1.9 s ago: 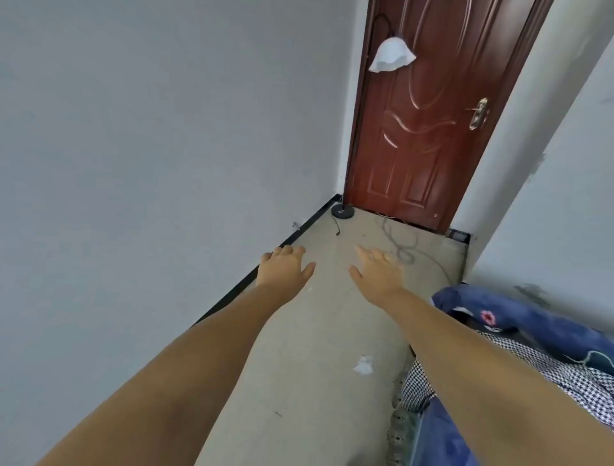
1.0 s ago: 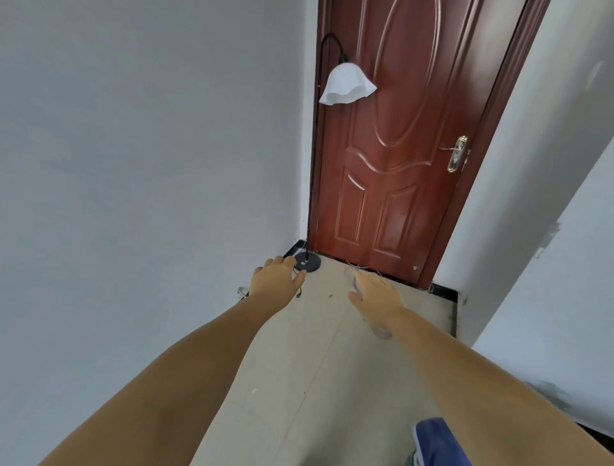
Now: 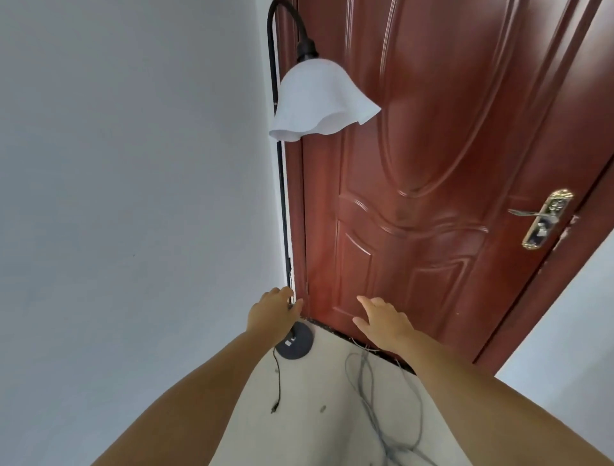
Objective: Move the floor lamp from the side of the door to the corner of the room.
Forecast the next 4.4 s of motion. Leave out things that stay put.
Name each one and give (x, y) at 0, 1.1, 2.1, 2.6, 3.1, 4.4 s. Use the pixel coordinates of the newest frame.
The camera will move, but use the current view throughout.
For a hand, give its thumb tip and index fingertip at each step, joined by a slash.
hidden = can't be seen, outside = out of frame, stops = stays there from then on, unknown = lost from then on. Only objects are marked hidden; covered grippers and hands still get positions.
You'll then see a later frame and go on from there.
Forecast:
black floor lamp with white shade: (282, 187) (282, 187) (272, 230) (246, 239) (214, 218) hidden
black power cord with switch and plug: (278, 373) (278, 373) (284, 286) (272, 314) (248, 320) outside
left hand: (300, 297)/(292, 295) (294, 230)/(277, 232) (283, 230)/(289, 238) (261, 241)/(271, 245) (228, 220)/(241, 222) unknown
right hand: (355, 315)/(359, 293) (315, 278)/(316, 271) (290, 281)/(284, 280) (278, 292)/(276, 297) (258, 290)/(260, 295) outside

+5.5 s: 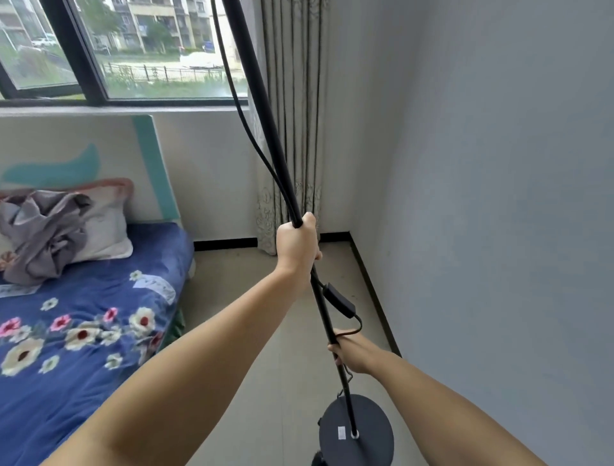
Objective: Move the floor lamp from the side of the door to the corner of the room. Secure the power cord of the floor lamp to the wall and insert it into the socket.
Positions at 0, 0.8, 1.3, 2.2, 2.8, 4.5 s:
black floor lamp with white shade: (288, 192) (282, 110) (309, 112) (337, 158) (353, 173) (347, 191)
black power cord with switch and plug: (358, 320) (307, 168) (319, 156) (340, 191) (351, 202) (359, 223)
left hand: (311, 220)/(309, 236) (288, 121)/(284, 125) (311, 116)/(307, 121) (337, 159)/(332, 163) (356, 172)/(349, 177) (360, 212)/(364, 213)
right hand: (330, 345)/(333, 349) (296, 195)/(294, 196) (305, 178)/(304, 180) (333, 208)/(331, 208) (343, 215)/(342, 217) (361, 230)/(358, 230)

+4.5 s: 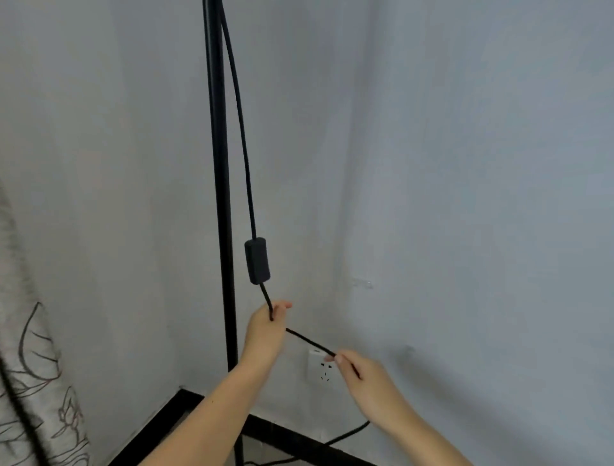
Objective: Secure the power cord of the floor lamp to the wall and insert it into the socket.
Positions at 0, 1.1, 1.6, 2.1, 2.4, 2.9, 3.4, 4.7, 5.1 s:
black power cord with switch and plug: (302, 337) (260, 301) (264, 286) (268, 291) (273, 299) (310, 295) (322, 278) (336, 275) (346, 276)
left hand: (279, 303)/(293, 300) (249, 295)/(254, 301) unknown
right hand: (335, 354)/(321, 360) (274, 304)/(269, 307) (273, 288)/(273, 306) (273, 296)/(271, 313) (280, 320)/(271, 332) (353, 307)/(352, 316) (379, 280)/(384, 296) (405, 334)/(405, 338) (438, 372)/(432, 374)

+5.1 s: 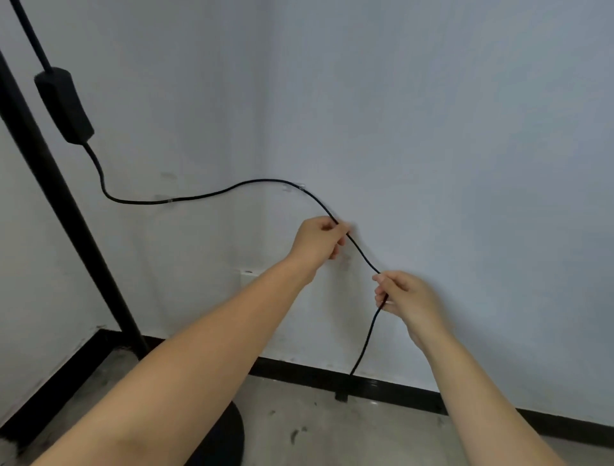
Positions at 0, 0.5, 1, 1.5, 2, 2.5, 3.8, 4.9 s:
black power cord with switch and plug: (278, 181) (280, 181) (284, 180) (291, 177) (301, 172) (303, 158) (364, 221) (311, 161)
left hand: (346, 226)/(346, 237) (330, 232)/(328, 242) (294, 287)/(299, 294) (244, 340)/(243, 345) (249, 351)/(251, 361) (265, 333)/(262, 339) (272, 337)/(269, 334) (260, 342)/(264, 332)
right hand: (377, 278)/(372, 281) (351, 284)/(341, 290) (323, 295)/(309, 299) (302, 302)/(288, 316) (285, 335)/(284, 338) (308, 339)/(300, 338) (303, 345)/(297, 344) (302, 354)/(300, 349)

